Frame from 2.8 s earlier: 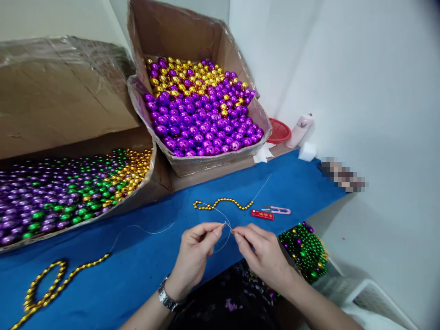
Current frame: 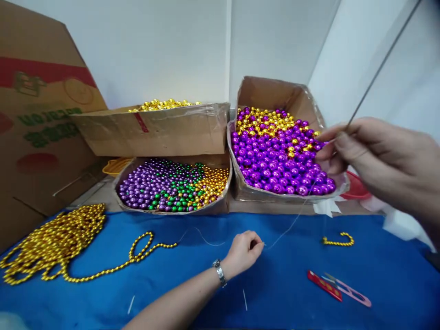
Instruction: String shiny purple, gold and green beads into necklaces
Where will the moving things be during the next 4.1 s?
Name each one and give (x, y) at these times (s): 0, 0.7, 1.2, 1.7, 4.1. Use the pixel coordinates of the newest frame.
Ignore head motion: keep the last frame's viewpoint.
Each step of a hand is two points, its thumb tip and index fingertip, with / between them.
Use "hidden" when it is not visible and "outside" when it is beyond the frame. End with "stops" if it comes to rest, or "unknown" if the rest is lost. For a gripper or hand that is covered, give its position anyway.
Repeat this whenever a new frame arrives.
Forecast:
long beading needle: (382, 66) (265, 181) (263, 195) (233, 209) hidden
right hand: (340, 141)/(322, 138) (265, 206)/(261, 204) (259, 214)/(252, 219) (245, 233)/(235, 226) unknown

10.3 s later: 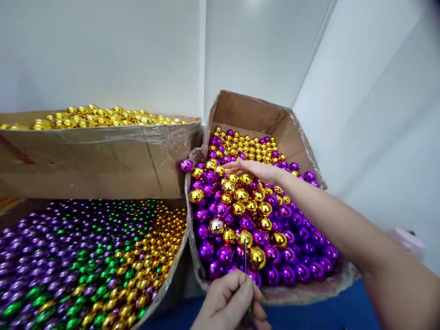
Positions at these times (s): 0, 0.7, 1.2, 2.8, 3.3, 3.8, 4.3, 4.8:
long beading needle: (245, 259) (244, 282) (205, 323) hidden hidden outside outside outside
small green bead: (249, 312) outside outside hidden hidden outside outside outside
large purple bead: (186, 166) (157, 238) (157, 238) (161, 231) hidden hidden hidden hidden
left hand: (257, 280)/(261, 305) (252, 300)/(258, 320) outside (172, 232)/(171, 221) (225, 255)/(227, 220) outside/(167, 292) outside outside
right hand: (240, 156)/(223, 169) (249, 199)/(237, 196) outside/(278, 327) unknown

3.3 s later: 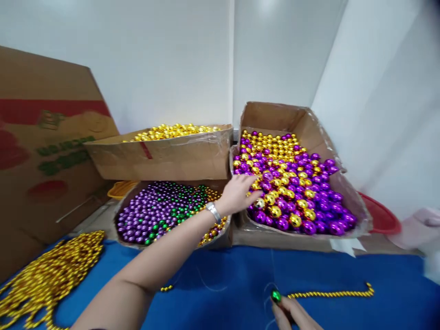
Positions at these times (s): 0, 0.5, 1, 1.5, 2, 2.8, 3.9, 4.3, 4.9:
long beading needle: hidden (257, 268) (234, 272) (232, 276) (227, 261) (225, 259) (222, 260) (222, 258) (216, 258)
small green bead: hidden (263, 294) (245, 299) (241, 293) (242, 295) (239, 293) (236, 293) (236, 292) (232, 291)
large gold bead: hidden (235, 211) (214, 237) (217, 254) (233, 280) (232, 277) (229, 277) (229, 276) (223, 275)
small purple bead: hidden hidden hidden hidden hidden hidden hidden (202, 217) (204, 237)
left hand: (261, 193)/(260, 178) (234, 206)/(237, 200) (209, 228)/(215, 225) (216, 252)/(219, 240) (219, 281)/(225, 261) (200, 226)/(203, 223) (187, 226)/(189, 226) (203, 221)/(206, 221) (204, 235)/(205, 234)

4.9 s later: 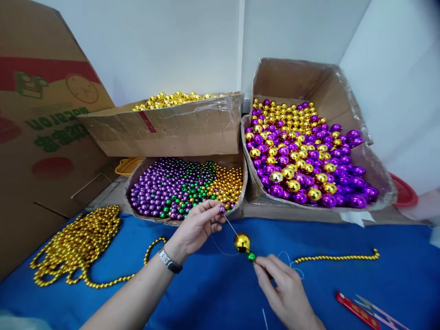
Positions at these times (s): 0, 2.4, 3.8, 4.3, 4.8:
large gold bead: (242, 243) hidden hidden hidden (282, 250)
small purple bead: (222, 210) hidden hidden hidden (272, 254)

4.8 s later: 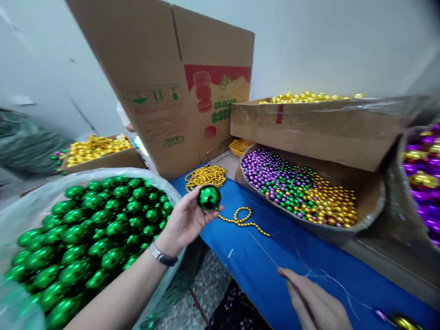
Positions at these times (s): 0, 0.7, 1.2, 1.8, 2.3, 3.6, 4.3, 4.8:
long beading needle: hidden (292, 252) (296, 257) (318, 272) (306, 268) (302, 264) (305, 266) (320, 274)
jumbo green bead: (209, 198) (263, 210) (269, 215) (303, 246) (291, 244) (288, 240) (291, 239) (309, 248)
left hand: (200, 189)/(211, 186) (259, 203)/(268, 205) (262, 205)/(275, 210) (302, 241)/(305, 227) (292, 241)/(294, 225) (292, 238)/(294, 220) (295, 241)/(297, 220) (316, 253)/(314, 229)

